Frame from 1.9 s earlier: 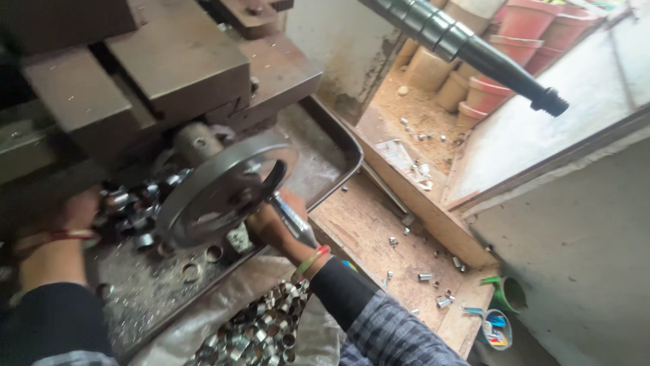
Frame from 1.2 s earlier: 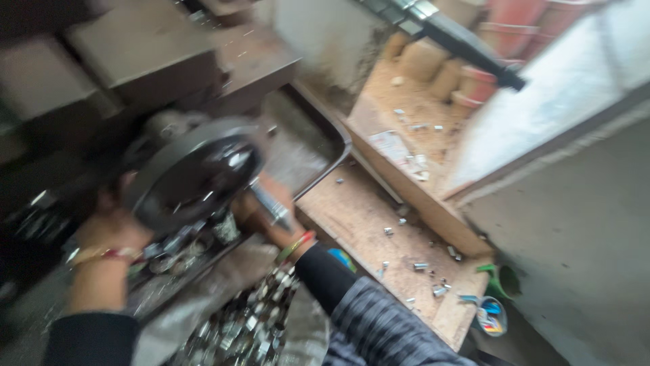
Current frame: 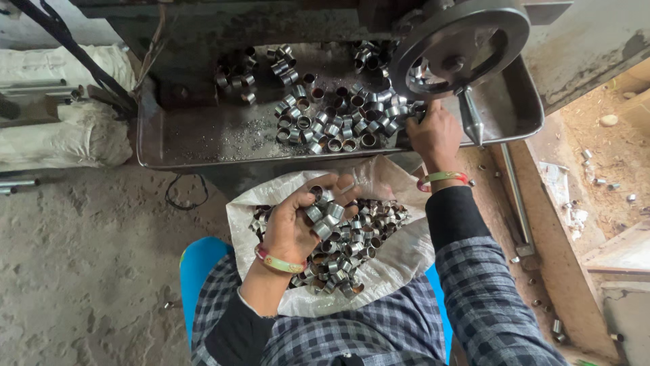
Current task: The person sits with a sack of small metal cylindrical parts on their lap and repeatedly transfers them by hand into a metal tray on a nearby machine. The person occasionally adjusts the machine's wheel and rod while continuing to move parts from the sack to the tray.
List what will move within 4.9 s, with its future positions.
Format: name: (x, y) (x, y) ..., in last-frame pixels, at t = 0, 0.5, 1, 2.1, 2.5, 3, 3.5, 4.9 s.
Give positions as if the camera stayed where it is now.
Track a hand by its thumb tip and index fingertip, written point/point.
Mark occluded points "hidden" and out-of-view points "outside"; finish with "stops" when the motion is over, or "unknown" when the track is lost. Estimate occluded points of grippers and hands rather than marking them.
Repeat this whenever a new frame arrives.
handful of shiny metal rings: hidden hidden hidden (293, 111) (316, 164) hidden hidden hidden
single shiny metal ring: hidden hidden hidden (265, 99) (282, 151) (327, 221) (305, 230) (285, 186)
left hand: (311, 195)/(334, 178) (304, 188)/(330, 191) (333, 125)/(316, 114) (269, 100)/(289, 96) (287, 151)/(314, 142) (318, 224)/(327, 208) (296, 232)/(303, 219) (284, 185)/(300, 185)
right hand: (408, 121)/(430, 100) (410, 121)/(428, 104) (413, 121)/(424, 107) (412, 121)/(418, 108) (409, 121)/(418, 105) (416, 112)/(440, 88) outside (628, 191)/outside

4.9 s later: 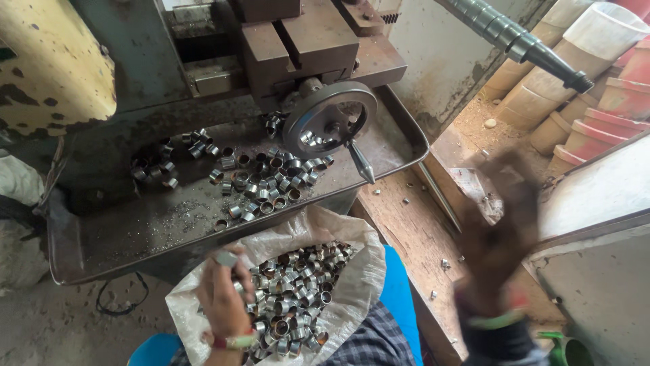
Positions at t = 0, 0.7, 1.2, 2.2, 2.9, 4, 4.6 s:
single shiny metal ring: (225, 259) (219, 190) (224, 192) stops
row of threaded-on metal rings: (493, 25) (501, 20) (494, 17) (476, 2) (493, 16) (491, 22) (484, 20)
left hand: (224, 258)/(240, 253) (213, 187)/(212, 196) (216, 189)/(215, 191) stops
right hand: (468, 195)/(480, 170) (525, 110)/(559, 53) (519, 104)/(545, 41) outside outside outside outside

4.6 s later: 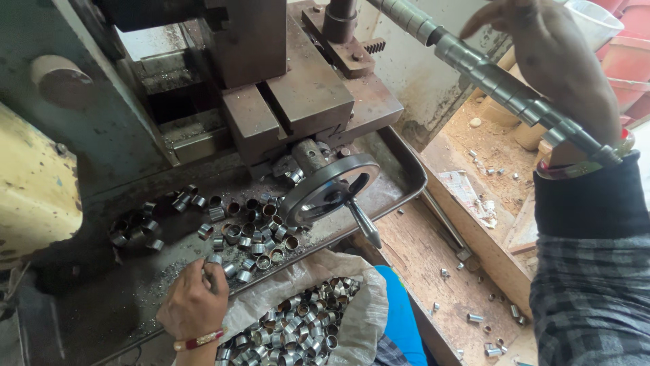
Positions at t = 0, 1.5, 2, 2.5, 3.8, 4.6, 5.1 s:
row of threaded-on metal rings: (487, 77) (459, 59) (443, 48) (458, 54) (454, 51) (469, 61) (509, 107)
right hand: outside/(477, 26) outside outside outside outside (524, 11)/outside (552, 151)/(561, 98)

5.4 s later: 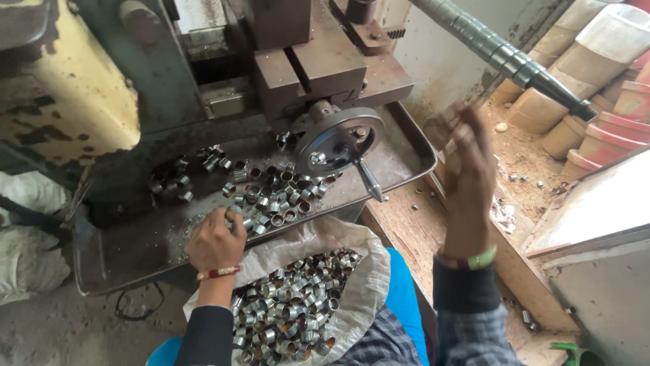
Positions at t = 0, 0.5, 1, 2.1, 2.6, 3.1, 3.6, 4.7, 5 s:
single shiny metal ring: (234, 211) (237, 214) (232, 210) (236, 182) hidden hidden hidden hidden hidden
handful of shiny metal rings: hidden hidden hidden hidden (242, 235) (272, 308) (291, 308) hidden hidden
handful of shiny metal rings: hidden hidden hidden hidden (356, 174) (358, 208) (341, 269) hidden hidden
left hand: (227, 210)/(225, 214) (232, 213)/(229, 214) (228, 209)/(226, 211) (236, 191)/(237, 183) (216, 238)/(234, 233) (277, 305)/(274, 298) (286, 303)/(288, 298) (256, 194)/(255, 173) (247, 200)/(242, 189)
right hand: (461, 135)/(468, 106) (421, 241)/(418, 199) (410, 226)/(393, 207) (342, 166)/(340, 157) (374, 145)/(360, 151) (368, 189)/(359, 202) (348, 247)/(327, 256) (303, 192)/(297, 178) (317, 182)/(318, 169)

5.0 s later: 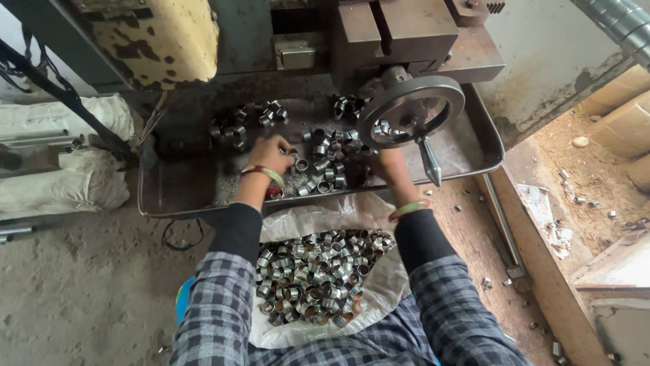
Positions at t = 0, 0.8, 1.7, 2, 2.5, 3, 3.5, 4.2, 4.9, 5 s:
handful of shiny metal rings: (288, 153) (311, 197) (313, 243) (314, 245) (319, 257) hidden hidden hidden hidden hidden
handful of shiny metal rings: hidden (369, 180) (333, 227) (326, 235) (365, 238) (447, 256) hidden hidden hidden hidden
handful of shiny metal rings: hidden hidden hidden hidden hidden hidden hidden (271, 190) (293, 234) (295, 236)
left hand: (292, 158)/(288, 147) (293, 185)/(307, 176) (304, 223)/(317, 228) (308, 224)/(316, 228) (333, 261)/(322, 248) (346, 237)/(342, 231) (324, 189)/(306, 168) (268, 179)/(277, 172) (285, 222)/(305, 214) (287, 224)/(307, 217)
right hand: (364, 155)/(367, 142) (381, 173)/(374, 170) (335, 234)/(336, 218) (324, 251)/(325, 228) (352, 249)/(347, 225) (456, 261)/(435, 255) (452, 253)/(447, 255) (349, 164)/(369, 141) (356, 203)/(336, 194) (354, 213)/(334, 207)

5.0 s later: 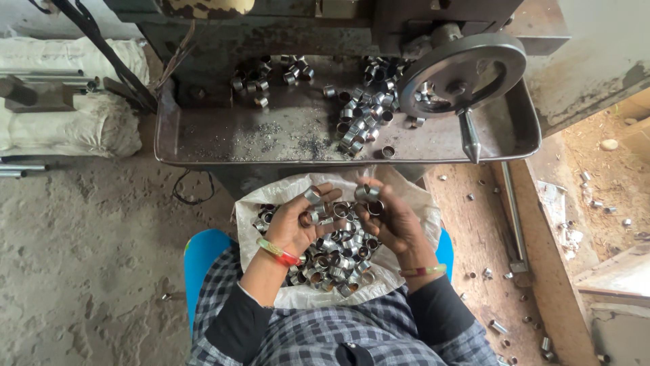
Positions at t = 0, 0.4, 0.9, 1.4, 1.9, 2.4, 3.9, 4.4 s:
handful of shiny metal rings: (316, 205) (326, 222) hidden hidden hidden hidden hidden hidden
handful of shiny metal rings: (370, 199) (350, 218) hidden hidden hidden hidden hidden hidden
handful of shiny metal rings: hidden hidden (298, 71) (298, 71) (298, 71) (298, 71) (295, 174) (309, 220)
left hand: (310, 191)/(330, 187) (333, 220)/(340, 210) (296, 225)/(300, 220) (357, 281)/(366, 260) (318, 212)/(317, 208) (324, 229)/(321, 223) (266, 154)/(298, 142) (307, 232)/(313, 186)
right hand: (381, 189)/(360, 181) (354, 221)/(348, 206) (403, 255)/(412, 269) (401, 273)/(397, 285) (433, 311)/(434, 333) (452, 248)/(456, 238) (439, 130)/(438, 124) (438, 127)/(440, 124)

